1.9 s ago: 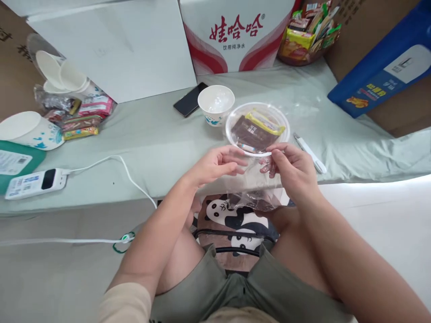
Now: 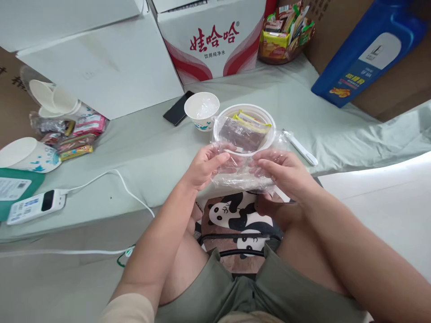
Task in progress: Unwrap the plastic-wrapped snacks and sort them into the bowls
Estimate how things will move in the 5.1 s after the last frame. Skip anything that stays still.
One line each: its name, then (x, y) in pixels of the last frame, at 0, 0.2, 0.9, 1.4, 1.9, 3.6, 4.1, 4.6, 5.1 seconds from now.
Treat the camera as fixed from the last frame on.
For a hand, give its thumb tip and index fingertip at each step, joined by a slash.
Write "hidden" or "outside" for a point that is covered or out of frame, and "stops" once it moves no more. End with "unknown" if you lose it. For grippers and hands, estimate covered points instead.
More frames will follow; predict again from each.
clear plastic wrap sheet: (242, 161) (245, 161) (246, 179) (244, 174) (240, 166) hidden hidden (201, 112) (201, 112)
bundle of red and yellow snack sticks: (75, 147) (75, 147) (75, 147) (75, 147) (75, 147) (68, 160) (152, 132) (211, 161) (203, 149)
clear plastic wrap sheet: (75, 147) (75, 147) (75, 147) (75, 147) (75, 147) (65, 160) (149, 133) (207, 161) (200, 149)
left hand: (234, 155)/(235, 152) (232, 153)/(231, 152) (230, 172)/(232, 152) (245, 173)/(250, 162) (234, 168)/(233, 157) (167, 166)/(161, 170) (178, 185)/(175, 188) (211, 171)/(215, 161) (203, 153)/(206, 146)
right hand: (256, 159)/(254, 156) (260, 154)/(255, 146) (253, 180)/(252, 171) (252, 176)/(244, 172) unknown

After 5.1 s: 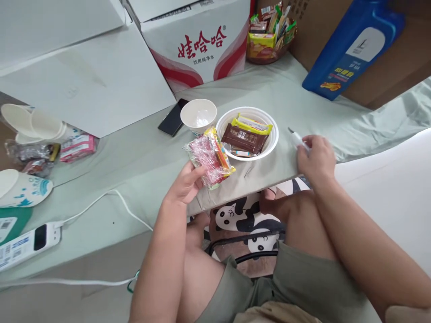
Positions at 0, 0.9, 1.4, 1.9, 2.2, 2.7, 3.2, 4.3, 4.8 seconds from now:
bundle of red and yellow snack sticks: (210, 159) (195, 161) (199, 177) (207, 185) (210, 175) (209, 177) (205, 186) (203, 183) (209, 176)
clear plastic wrap sheet: (208, 159) (187, 165) (192, 181) (195, 184) (201, 180) (202, 182) (199, 201) (180, 205) (177, 197)
white utility knife: (301, 143) (234, 201) (301, 145) (302, 151) stops
left hand: (211, 163)/(210, 155) (195, 161)/(193, 148) (195, 171)/(186, 154) (187, 168)/(189, 171) (174, 174)/(178, 177) (193, 178)/(193, 178) (187, 203)/(188, 207) (170, 166)/(176, 168) (165, 163)/(169, 163)
right hand: (301, 147)/(300, 142) (236, 208)/(234, 204) (302, 146)/(298, 143) (225, 199)/(215, 194) (249, 181)/(247, 186) (232, 184)/(226, 176) (231, 209)/(228, 207) (209, 196)/(200, 168) (212, 194)/(204, 167)

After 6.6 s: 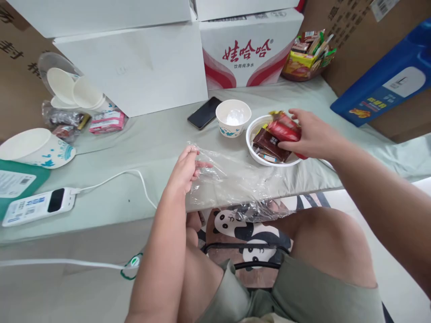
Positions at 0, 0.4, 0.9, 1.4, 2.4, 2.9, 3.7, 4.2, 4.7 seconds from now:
bundle of red and yellow snack sticks: (285, 131) (272, 128) (267, 136) (277, 134) stops
clear plastic wrap sheet: (232, 182) (233, 181) (238, 186) (230, 194) (232, 188) (237, 191) (241, 187) (252, 189) (247, 184)
left hand: (200, 150)/(198, 154) (204, 150)/(201, 153) (206, 149)/(203, 153) (202, 150)/(198, 158) (201, 143)/(195, 150) (208, 147)/(200, 152) (207, 150)/(200, 147) (218, 158)/(206, 156) (210, 162)/(200, 164)
right hand: (277, 141)/(285, 115) (272, 142)/(272, 123) (279, 141)/(274, 126) (266, 196)/(272, 181) (284, 180)/(279, 179) (288, 179)/(287, 181) (282, 180)/(287, 182) (293, 184)/(302, 186) unknown

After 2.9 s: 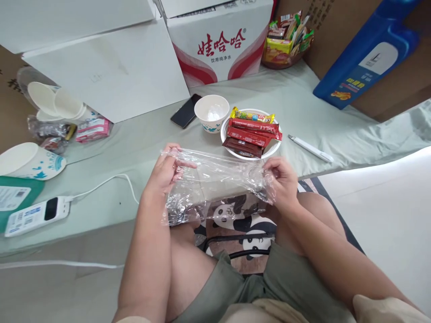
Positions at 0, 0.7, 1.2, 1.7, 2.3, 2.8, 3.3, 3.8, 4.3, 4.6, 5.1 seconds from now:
clear plastic wrap sheet: (215, 186) (218, 181) (228, 182) (226, 178) (230, 183) (213, 187) (193, 193) (208, 172) (220, 185) (218, 191) (220, 178)
left hand: (183, 146)/(179, 152) (180, 150)/(177, 147) (196, 156)/(185, 155) (189, 161)/(179, 163) (181, 155)/(184, 161) (188, 167)/(186, 158) (192, 178)/(193, 166) (212, 170)/(216, 160) (210, 168)/(214, 168) (213, 165)/(215, 168) (211, 171)/(206, 148)
right hand: (265, 170)/(264, 172) (258, 171)/(264, 173) (268, 174)/(276, 176) unknown

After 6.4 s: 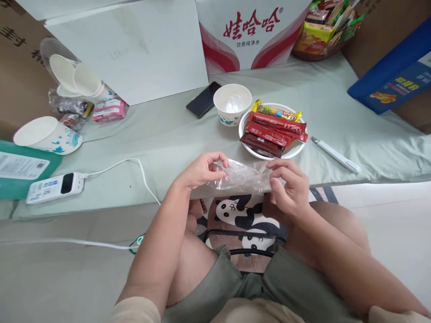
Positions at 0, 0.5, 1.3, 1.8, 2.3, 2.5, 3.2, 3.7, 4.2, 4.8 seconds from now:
clear plastic wrap sheet: (243, 177) (238, 172) (253, 176) (228, 105) (225, 108) (229, 97) stops
plastic-wrapped pink snack pack: (109, 110) (109, 110) (109, 110) (109, 110) (109, 110) (109, 110) (113, 118) (162, 146) (225, 167) (253, 139)
left hand: (228, 177)/(224, 169) (218, 155)/(218, 145) (244, 175)/(243, 165) (222, 160)/(223, 157) (183, 155)/(188, 154) (168, 153)/(174, 156) (162, 162)/(161, 165) (150, 156)/(146, 148) (226, 158)/(221, 147) (253, 129)/(246, 127)
right hand: (271, 177)/(269, 186) (250, 184)/(246, 189) (258, 183)/(260, 183) (232, 107)/(227, 103) (211, 107)/(218, 100) (183, 103)/(183, 101) (116, 125)/(111, 115) (168, 162)/(169, 148) (235, 185)/(234, 170) (278, 138)/(273, 141)

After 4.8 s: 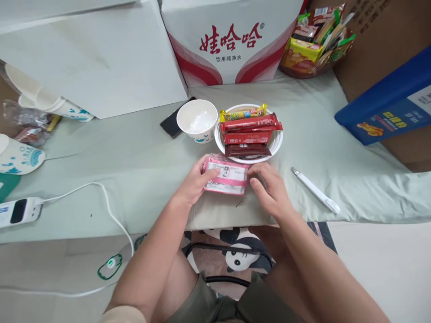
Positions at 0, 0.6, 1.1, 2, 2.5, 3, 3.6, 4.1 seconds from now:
white utility knife: (316, 190) (310, 189) (259, 191) (293, 177) (262, 192) (261, 191) (304, 183) (304, 183)
plastic-wrapped pink snack pack: (226, 176) (229, 183) (230, 197) (242, 185) (249, 176) (211, 157) (238, 188) (238, 184)
left hand: (222, 169)/(220, 160) (215, 174)/(216, 167) (243, 193)/(251, 202) (241, 190)/(234, 161) (247, 195)/(246, 188) (215, 174)/(204, 167) (235, 200)/(233, 185) (200, 177)/(197, 170)
right hand: (250, 180)/(246, 181) (304, 191)/(313, 188) (239, 203)/(249, 191) (287, 183)/(279, 173) (256, 192)/(255, 201) (263, 195)/(260, 201) (247, 197)/(242, 175) (273, 190)/(263, 189)

